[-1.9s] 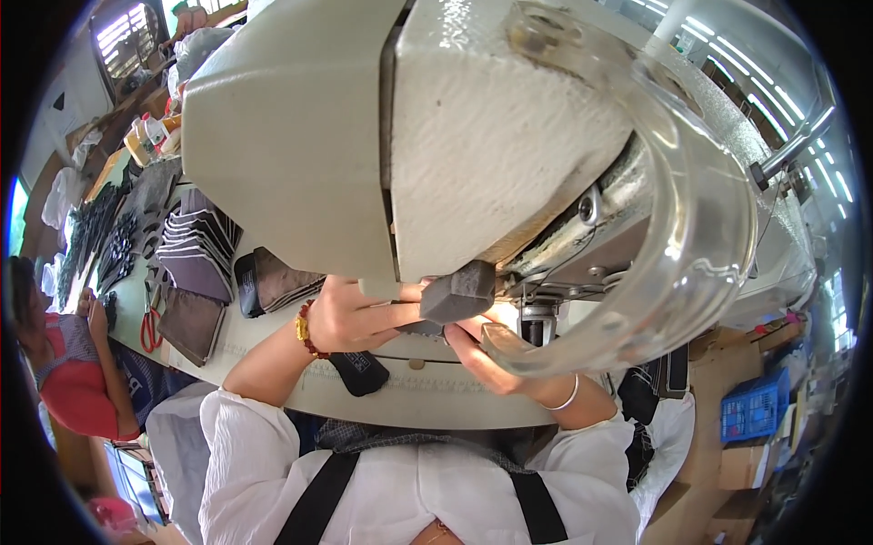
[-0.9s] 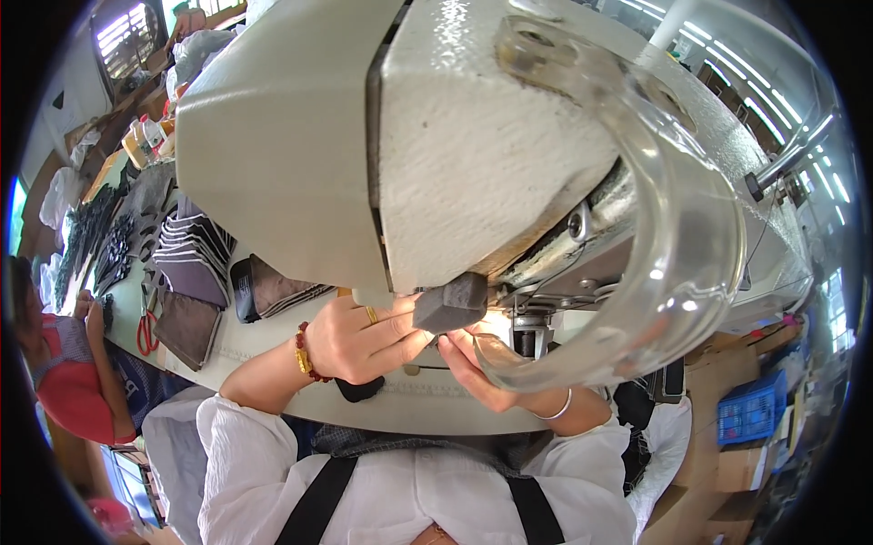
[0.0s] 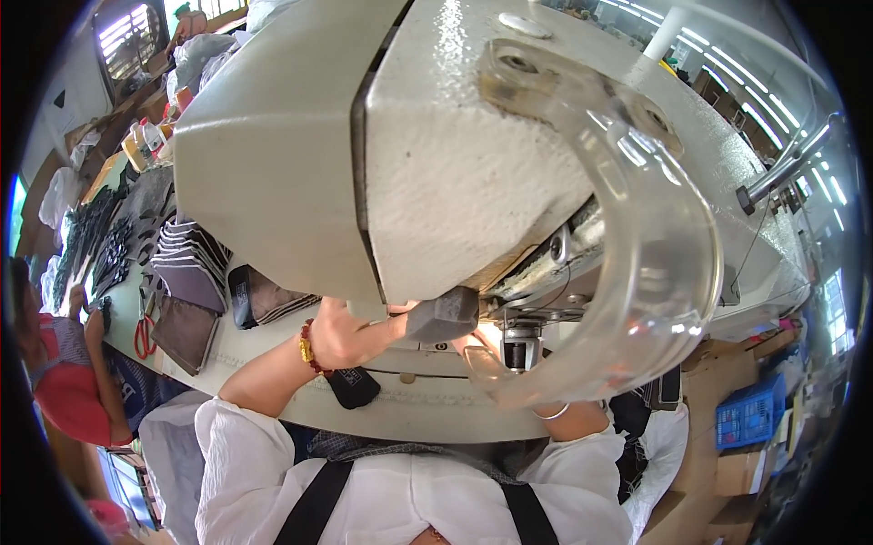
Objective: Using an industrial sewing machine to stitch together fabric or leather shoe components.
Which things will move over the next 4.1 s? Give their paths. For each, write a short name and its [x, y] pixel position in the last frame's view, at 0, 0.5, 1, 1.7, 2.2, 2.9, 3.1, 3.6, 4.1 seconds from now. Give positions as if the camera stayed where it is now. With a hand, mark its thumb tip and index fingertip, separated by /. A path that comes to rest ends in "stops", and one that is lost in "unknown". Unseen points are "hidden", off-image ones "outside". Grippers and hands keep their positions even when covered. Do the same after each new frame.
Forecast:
brown fabric panel with black cuff: hidden hidden hidden hidden hidden [277, 276] [269, 294] stops
brown fabric panel: hidden hidden hidden [513, 393] [513, 384] [537, 360] [539, 358] [546, 349] [523, 351]
left hand: [391, 317]/[402, 317] [391, 318]/[397, 322] [391, 295]/[387, 299] [401, 289]/[405, 285] [445, 181]/[445, 162] [248, 269]/[246, 246] [264, 287]/[265, 262] [335, 371]/[342, 367] [345, 370]/[353, 356]
right hand: [463, 331]/[445, 320] [472, 324]/[451, 322] [480, 350]/[475, 324] [470, 336]/[467, 321] [492, 393]/[486, 372] [515, 399]/[514, 355] [529, 397]/[516, 357] [543, 382]/[525, 349] [534, 378]/[509, 347]

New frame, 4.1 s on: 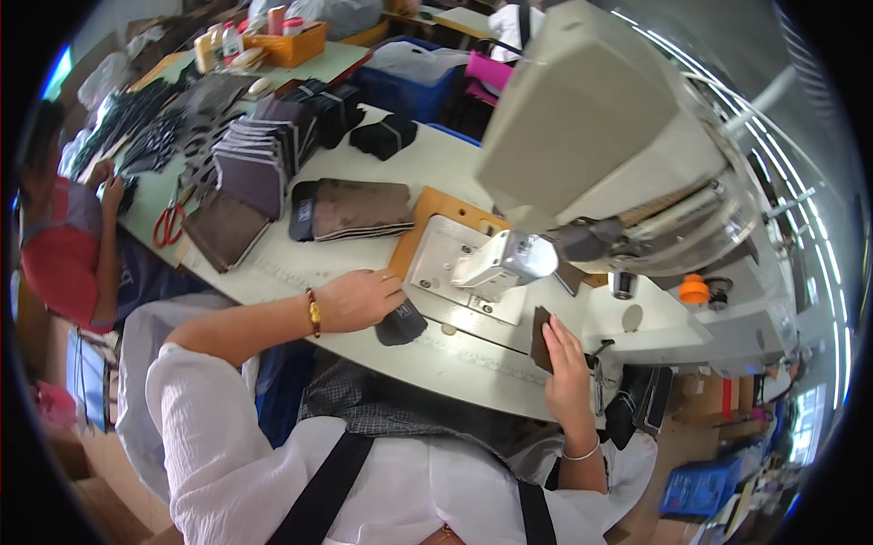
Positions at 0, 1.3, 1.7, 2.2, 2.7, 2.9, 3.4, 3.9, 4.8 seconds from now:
brown fabric panel: [546, 341] [482, 345] [483, 339] [489, 341] [484, 341] [481, 340] [481, 338] [477, 334] [485, 328]
black patch with white logo: [398, 317] [498, 306] [488, 310] [491, 307] [482, 305] [483, 302] [479, 301] [476, 299] [470, 293]
left hand: [382, 311]/[396, 299] [463, 285]/[478, 275] [472, 285]/[489, 279] [474, 281]/[480, 275] [472, 276]/[486, 263] [470, 275]/[486, 261] [469, 276]/[486, 266] [467, 276]/[489, 265] [445, 284]/[481, 274]
right hand: [558, 361]/[546, 326] [516, 340]/[502, 313] [519, 334]/[507, 304] [530, 342]/[524, 288] [522, 333]/[515, 287] [525, 332]/[524, 287] [517, 343]/[513, 298] [500, 349]/[509, 289] [519, 345]/[510, 301]

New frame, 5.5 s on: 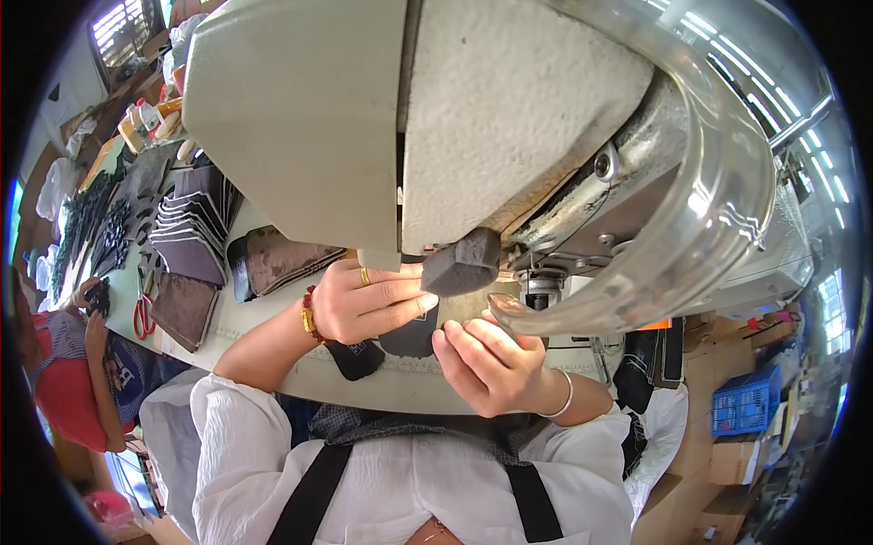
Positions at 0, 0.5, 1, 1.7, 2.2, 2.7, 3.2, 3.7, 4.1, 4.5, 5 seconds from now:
brown fabric panel: [461, 311] [460, 315] [445, 316] hidden hidden hidden hidden hidden hidden hidden [291, 211]
black patch with white logo: [409, 331] [413, 336] [409, 319] hidden hidden hidden hidden hidden hidden hidden [229, 240]
left hand: [408, 310]/[421, 298] [404, 311]/[422, 299] [394, 298]/[412, 279] [408, 300]/[419, 293] [416, 310]/[423, 300] [405, 304]/[420, 299] [401, 276]/[411, 277] [407, 272]/[412, 261] [416, 271]/[414, 246] [428, 188]/[425, 166] [242, 222]/[244, 210]
right hand: [454, 349]/[442, 338] [453, 352]/[445, 344] [470, 319]/[446, 308] [469, 307]/[450, 299] [468, 303]/[458, 302] [489, 289]/[452, 284] [477, 300]/[469, 283] [490, 295]/[482, 278] [499, 292]/[488, 273] [501, 293]/[481, 275] [485, 364]/[472, 360]

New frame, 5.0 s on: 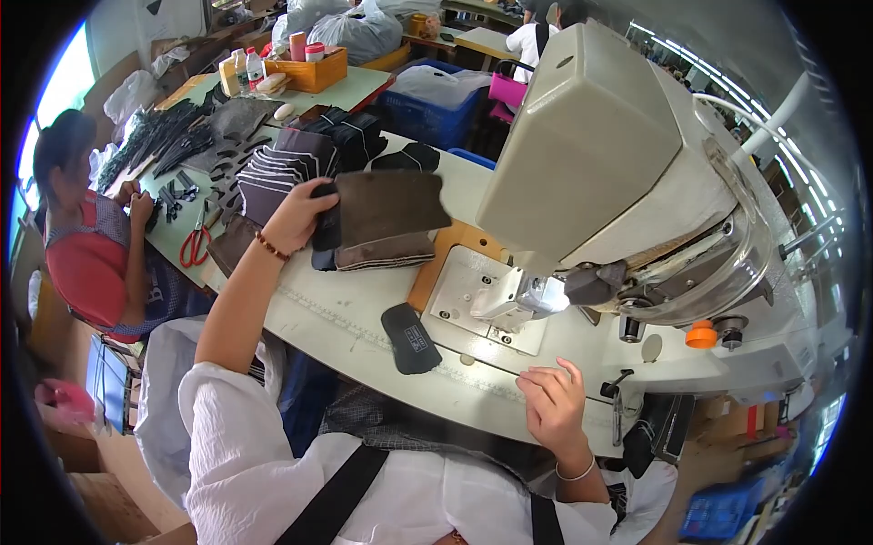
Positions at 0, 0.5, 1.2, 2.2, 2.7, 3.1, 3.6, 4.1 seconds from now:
brown fabric panel: [391, 204] [383, 237] stops
black patch with white logo: [325, 208] [323, 220] [322, 238] stops
left hand: [342, 197]/[346, 187] [350, 242]/[359, 226] [389, 343]/[401, 336] [386, 333]/[401, 332] [395, 342]/[407, 330] [388, 335]/[396, 322] [396, 349]/[407, 343] [418, 358]/[422, 351]
right hand: [528, 390]/[521, 383] [526, 403]/[521, 393] [565, 297]/[566, 290] [563, 511]/[559, 511] [558, 509]/[561, 511] [526, 522]/[526, 524] [555, 514]/[558, 514] [556, 461]/[565, 453]

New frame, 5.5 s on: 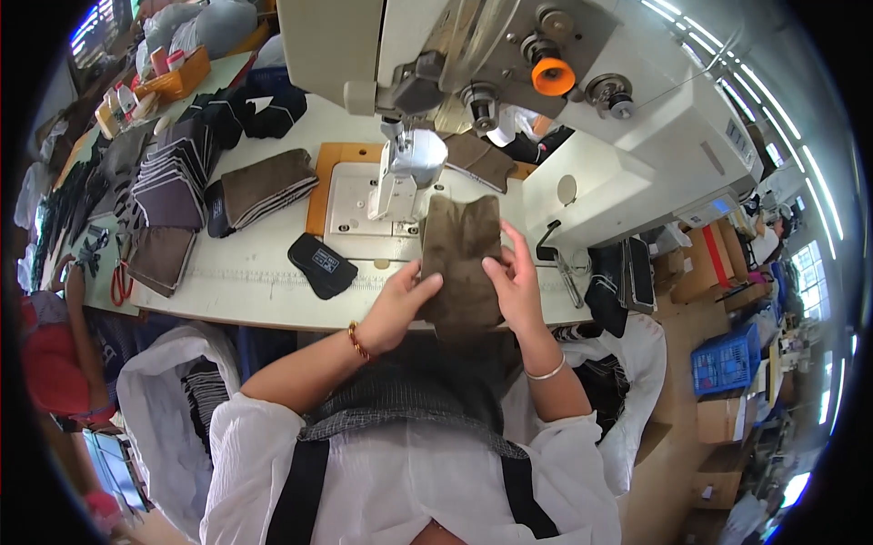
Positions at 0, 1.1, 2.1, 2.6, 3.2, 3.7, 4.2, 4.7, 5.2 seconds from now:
black patch with white logo: [322, 266] [322, 266] [333, 273] [333, 276] [403, 226] [391, 231] [389, 230] [389, 220] [386, 218]
stack of brown fabric panels: [460, 266] [475, 258] [434, 236] stops
brown fabric panel: hidden hidden [482, 235] [491, 213] [438, 234] [425, 239] [422, 243] [423, 232] [423, 232]
left hand: [438, 277]/[446, 267] [443, 244]/[459, 227] [315, 276]/[312, 274] [320, 273]/[329, 259] [375, 206]/[400, 183] [375, 213]/[378, 202] [372, 213]/[376, 201] [379, 199]/[384, 181] [386, 191]/[393, 169]
right hand: [480, 260]/[493, 226] [472, 319]/[464, 296] [491, 263]/[468, 232] [497, 243]/[488, 197] [443, 244]/[421, 191] [444, 237]/[413, 197] [449, 231]/[416, 196] [453, 223]/[431, 189] [438, 264]/[418, 211]

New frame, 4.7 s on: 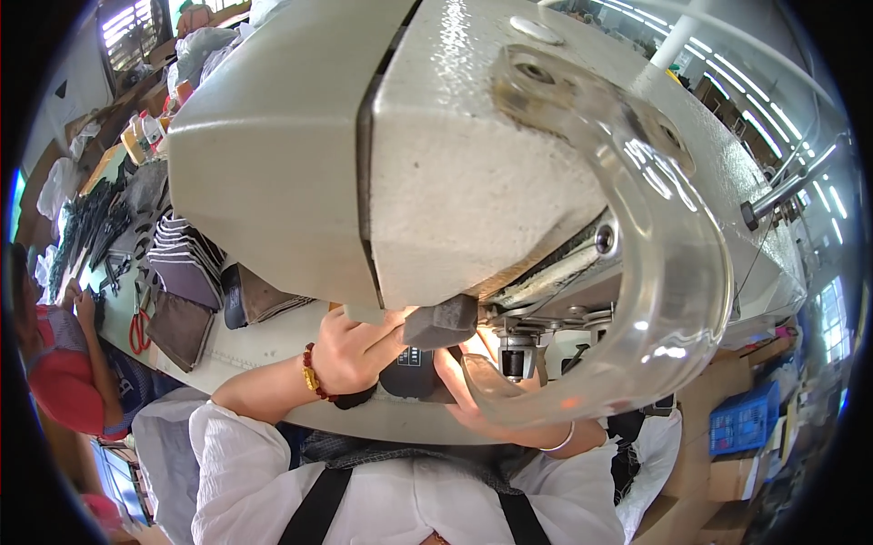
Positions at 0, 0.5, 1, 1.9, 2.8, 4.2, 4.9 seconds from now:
black patch with white logo: [408, 368] [406, 357] [399, 356] [390, 360] [398, 377] [420, 348] hidden
brown fabric panel: [443, 380] [444, 373] [438, 371] [431, 370] [447, 355] hidden hidden
left hand: [400, 335]/[405, 321] [407, 329]/[415, 312] [396, 325]/[414, 309] [387, 340]/[406, 330] [393, 352]/[411, 341] [391, 331]/[401, 328] [407, 344]/[414, 339]
right hand: [476, 368]/[455, 337] [458, 391]/[440, 346] [465, 381]/[439, 344] [459, 380]/[451, 371] [447, 382]/[429, 374] [460, 337]/[437, 333] [456, 358]/[453, 352]

